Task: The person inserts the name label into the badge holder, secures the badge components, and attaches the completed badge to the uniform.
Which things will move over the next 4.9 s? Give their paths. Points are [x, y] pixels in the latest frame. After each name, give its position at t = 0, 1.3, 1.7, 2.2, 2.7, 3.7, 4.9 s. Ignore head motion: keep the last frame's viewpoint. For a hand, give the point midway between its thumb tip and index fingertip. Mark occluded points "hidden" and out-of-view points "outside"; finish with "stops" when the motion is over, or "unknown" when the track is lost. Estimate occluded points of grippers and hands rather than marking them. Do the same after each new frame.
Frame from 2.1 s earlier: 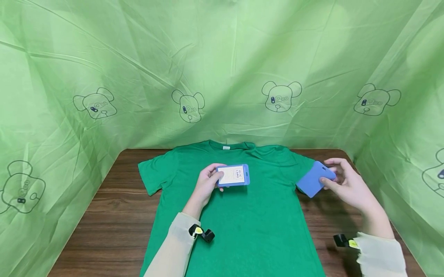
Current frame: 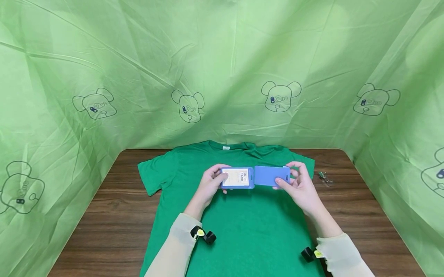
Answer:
blue badge back cover: [272, 176] [267, 180] [267, 180] [267, 180] [267, 180] [267, 181] [262, 182]
right hand: [282, 174] [276, 176] [276, 176] [276, 176] [275, 177] [276, 178] [272, 179]

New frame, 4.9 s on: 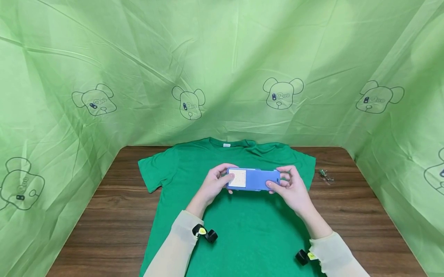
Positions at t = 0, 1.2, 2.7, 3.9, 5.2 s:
blue badge holder frame with white label: [241, 179] [245, 176] [255, 179] [255, 179] [253, 182]
blue badge back cover: [263, 180] [264, 175] [257, 179] [256, 179] [254, 182]
left hand: [236, 172] [235, 174] [240, 176] [240, 176] [255, 184]

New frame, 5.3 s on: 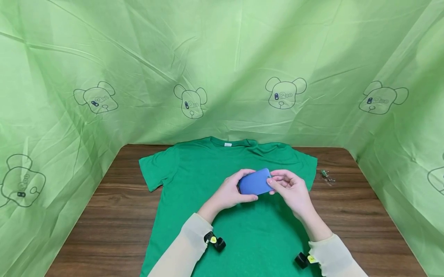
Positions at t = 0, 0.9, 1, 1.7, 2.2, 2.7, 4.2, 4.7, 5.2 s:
blue badge back cover: [255, 182] [249, 176] stops
small metal badge clip: [326, 176] [326, 176] [326, 176] [326, 176] [326, 173] [322, 174] [318, 164] [317, 162] [312, 164]
left hand: [256, 185] [249, 179] stops
right hand: [270, 178] [302, 169] [306, 169] [328, 170] [329, 172] [323, 176] [315, 167] [309, 165] [304, 165]

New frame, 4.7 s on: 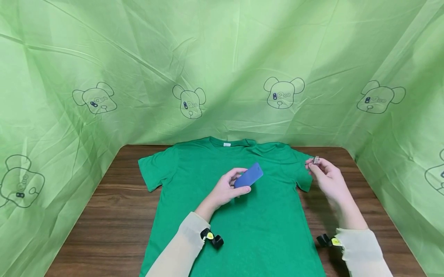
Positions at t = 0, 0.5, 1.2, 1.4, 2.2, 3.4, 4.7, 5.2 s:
small metal badge clip: [314, 161] [310, 163] [309, 164] [309, 164] [301, 166] [276, 170] stops
right hand: [308, 165] [302, 165] [310, 162] [308, 163] [302, 163] [281, 169] [277, 169] [276, 168]

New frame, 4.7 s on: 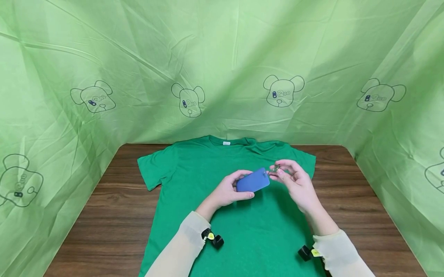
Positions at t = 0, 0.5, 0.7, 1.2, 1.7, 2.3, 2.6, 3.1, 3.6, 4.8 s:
blue badge holder frame with white label: [253, 181] [253, 181] [253, 181] [258, 184] [263, 188] [264, 189] stops
blue badge back cover: [253, 181] [253, 181] [253, 181] [258, 184] [263, 188] [264, 189] stops
left hand: [253, 184] [253, 185] [253, 185] [259, 188] [259, 194] [258, 195] [258, 195] [259, 195] [258, 195] [259, 190]

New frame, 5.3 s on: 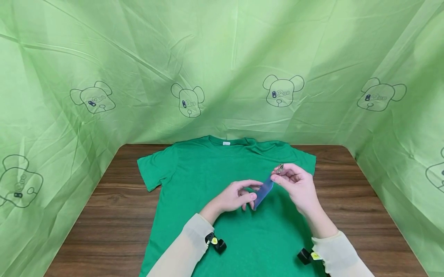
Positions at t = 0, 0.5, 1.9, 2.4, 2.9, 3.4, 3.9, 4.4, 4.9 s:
blue badge holder frame with white label: [263, 192] [266, 187] [257, 187] [252, 193] [251, 189] [251, 185] [250, 180] [249, 180] [249, 184]
small metal badge clip: [279, 169] [281, 169] [262, 169] [252, 172] [250, 170] [250, 167] [248, 167] stops
left hand: [260, 190] [261, 194] [248, 171] [248, 168] stops
right hand: [275, 176] [276, 174] [260, 174] [252, 176] [252, 173] [254, 168] [253, 166] stops

